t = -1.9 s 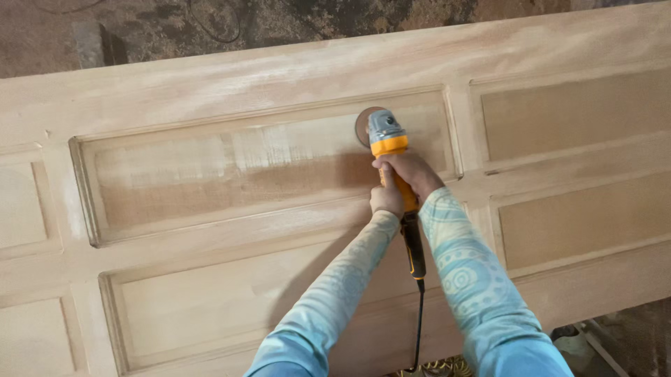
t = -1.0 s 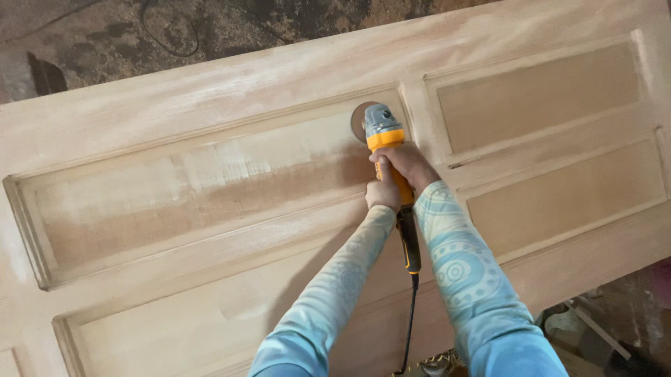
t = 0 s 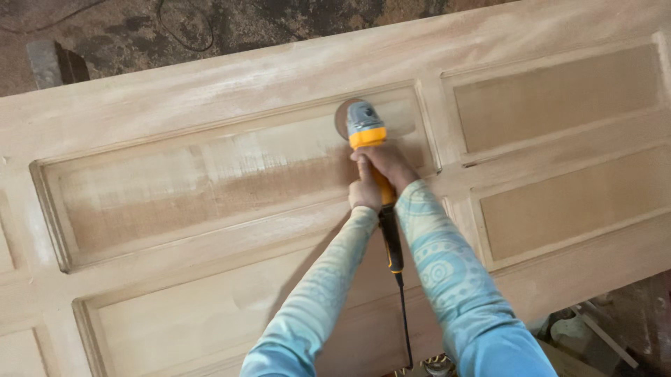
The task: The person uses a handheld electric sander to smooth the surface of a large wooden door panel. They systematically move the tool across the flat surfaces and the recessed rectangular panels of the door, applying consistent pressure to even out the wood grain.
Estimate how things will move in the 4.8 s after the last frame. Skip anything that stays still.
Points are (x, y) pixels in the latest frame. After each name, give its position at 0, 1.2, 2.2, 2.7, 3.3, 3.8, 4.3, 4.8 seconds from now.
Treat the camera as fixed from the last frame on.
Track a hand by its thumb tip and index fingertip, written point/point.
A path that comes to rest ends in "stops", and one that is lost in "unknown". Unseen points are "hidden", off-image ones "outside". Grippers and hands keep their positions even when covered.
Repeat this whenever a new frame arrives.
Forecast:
yellow and grey electric disc sander: (377, 175) (412, 190) (363, 204) (424, 186) (434, 187) (415, 190) (341, 201) (340, 211)
left hand: (377, 164)/(364, 155) (405, 171)/(403, 198) (348, 193)/(365, 209) (414, 170)/(416, 195) (431, 171)/(423, 197) (410, 172)/(406, 195) (325, 187)/(339, 199) (322, 203)/(343, 212)
right hand: (355, 153)/(357, 151) (395, 168)/(397, 164) (338, 192)/(343, 190) (403, 167)/(407, 161) (419, 168)/(421, 163) (398, 168)/(401, 160) (314, 187)/(318, 182) (315, 202)/(325, 200)

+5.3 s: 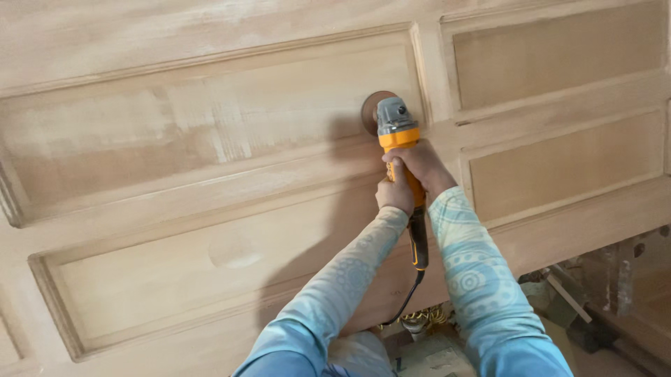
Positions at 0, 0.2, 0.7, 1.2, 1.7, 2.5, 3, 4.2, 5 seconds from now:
yellow and grey electric disc sander: (407, 174) (425, 168) (454, 165) (434, 168) (367, 168) (444, 170) (399, 164) (289, 180) (384, 166)
left hand: (400, 159)/(401, 182) (419, 152)/(416, 179) (451, 146)/(441, 173) (428, 149)/(423, 175) (353, 155)/(364, 175) (438, 152)/(428, 178) (393, 148)/(389, 173) (288, 175)/(273, 167) (378, 151)/(379, 180)
right hand: (387, 158)/(389, 151) (407, 150)/(408, 143) (440, 142)/(441, 134) (416, 146)/(419, 137) (343, 149)/(345, 143) (429, 147)/(432, 142) (381, 143)/(384, 139) (255, 173)/(262, 167) (364, 145)/(368, 136)

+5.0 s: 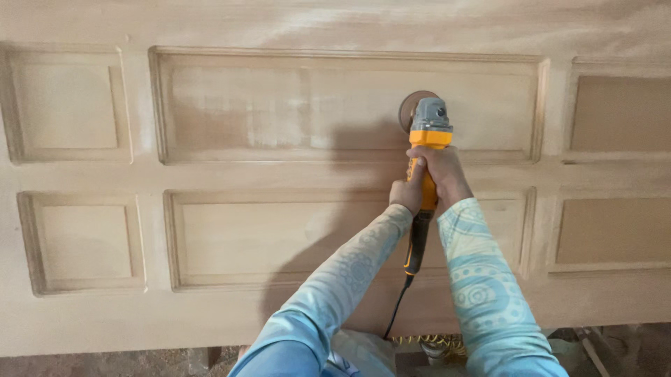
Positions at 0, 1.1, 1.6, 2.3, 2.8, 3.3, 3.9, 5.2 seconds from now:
yellow and grey electric disc sander: (426, 175) (300, 167) (364, 171) (352, 158) (308, 160) (393, 153) (350, 180) (332, 188)
left hand: (422, 161)/(417, 189) (288, 156)/(317, 175) (357, 161)/(376, 181) (348, 143)/(353, 173) (293, 147)/(320, 169) (388, 138)/(395, 165) (341, 175)/(351, 181) (322, 181)/(345, 197)
right hand: (411, 152)/(416, 145) (271, 148)/(276, 143) (336, 154)/(340, 150) (330, 133)/(336, 129) (279, 141)/(285, 135) (370, 131)/(373, 130) (324, 163)/(329, 158) (308, 173)/(312, 170)

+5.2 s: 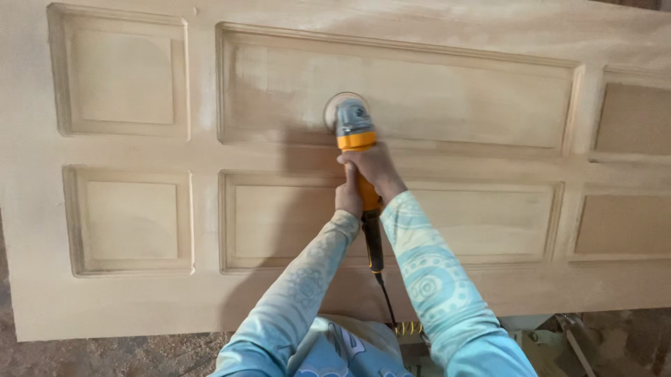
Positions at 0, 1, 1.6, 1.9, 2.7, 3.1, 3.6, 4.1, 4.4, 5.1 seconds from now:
yellow and grey electric disc sander: (363, 176) (384, 172) (418, 173) (370, 167) (436, 160) (405, 166) (472, 169) (437, 170) (396, 168) (508, 188)
left hand: (352, 167)/(370, 186) (377, 158)/(384, 183) (416, 161)/(411, 185) (367, 158)/(371, 172) (430, 145)/(429, 175) (402, 157)/(401, 162) (473, 153)/(460, 181) (434, 153)/(431, 180) (395, 160)/(388, 153) (511, 176)/(495, 172)
right hand: (344, 158)/(348, 154) (365, 147)/(369, 146) (402, 148)/(404, 145) (349, 146)/(354, 142) (419, 135)/(421, 133) (387, 142)/(391, 138) (464, 142)/(464, 139) (426, 144)/(429, 143) (376, 148)/(380, 144) (502, 161)/(503, 155)

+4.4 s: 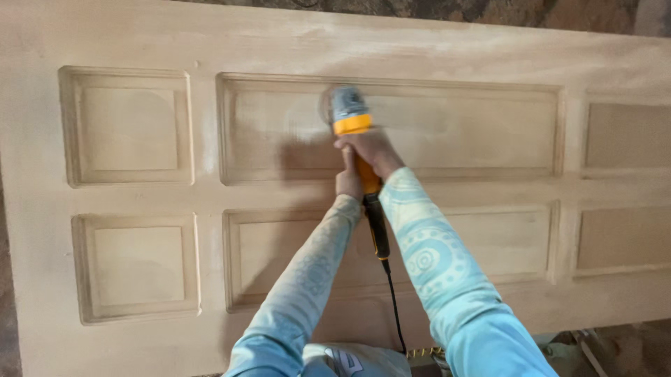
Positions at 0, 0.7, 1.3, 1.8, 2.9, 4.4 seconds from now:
yellow and grey electric disc sander: (362, 162) (467, 169) (395, 166) (318, 159) (393, 145) (376, 149)
left hand: (359, 155)/(353, 150) (468, 158)/(454, 157) (392, 153)/(388, 166) (304, 145)/(327, 170) (389, 126)/(384, 155) (368, 131)/(375, 162)
right hand: (339, 143)/(342, 139) (458, 143)/(458, 138) (381, 139)/(384, 137) (291, 138)/(295, 133) (374, 118)/(377, 118) (353, 123)/(357, 121)

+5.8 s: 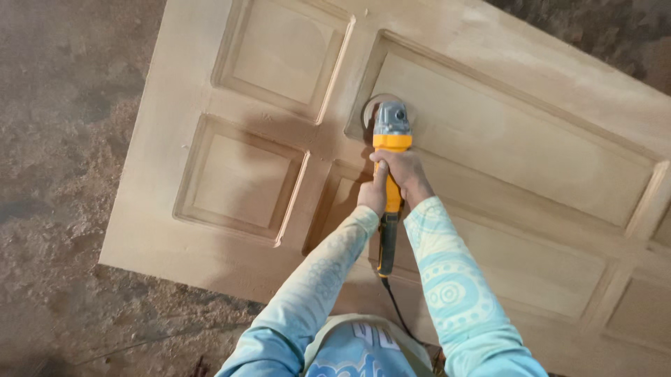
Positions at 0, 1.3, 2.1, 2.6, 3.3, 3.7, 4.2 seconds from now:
yellow and grey electric disc sander: (391, 178) (387, 182) (456, 214) (428, 209) (383, 184) (400, 195) (418, 216)
left hand: (382, 168)/(389, 191) (384, 168)/(388, 191) (457, 201)/(439, 221) (429, 197)/(415, 218) (377, 175)/(384, 198) (394, 174)/(397, 200) (416, 197)/(404, 222)
right hand: (373, 155)/(376, 154) (374, 157)/(377, 157) (450, 191)/(450, 188) (423, 188)/(426, 181) (368, 165)/(371, 162) (387, 169)/(390, 165) (408, 189)/(410, 186)

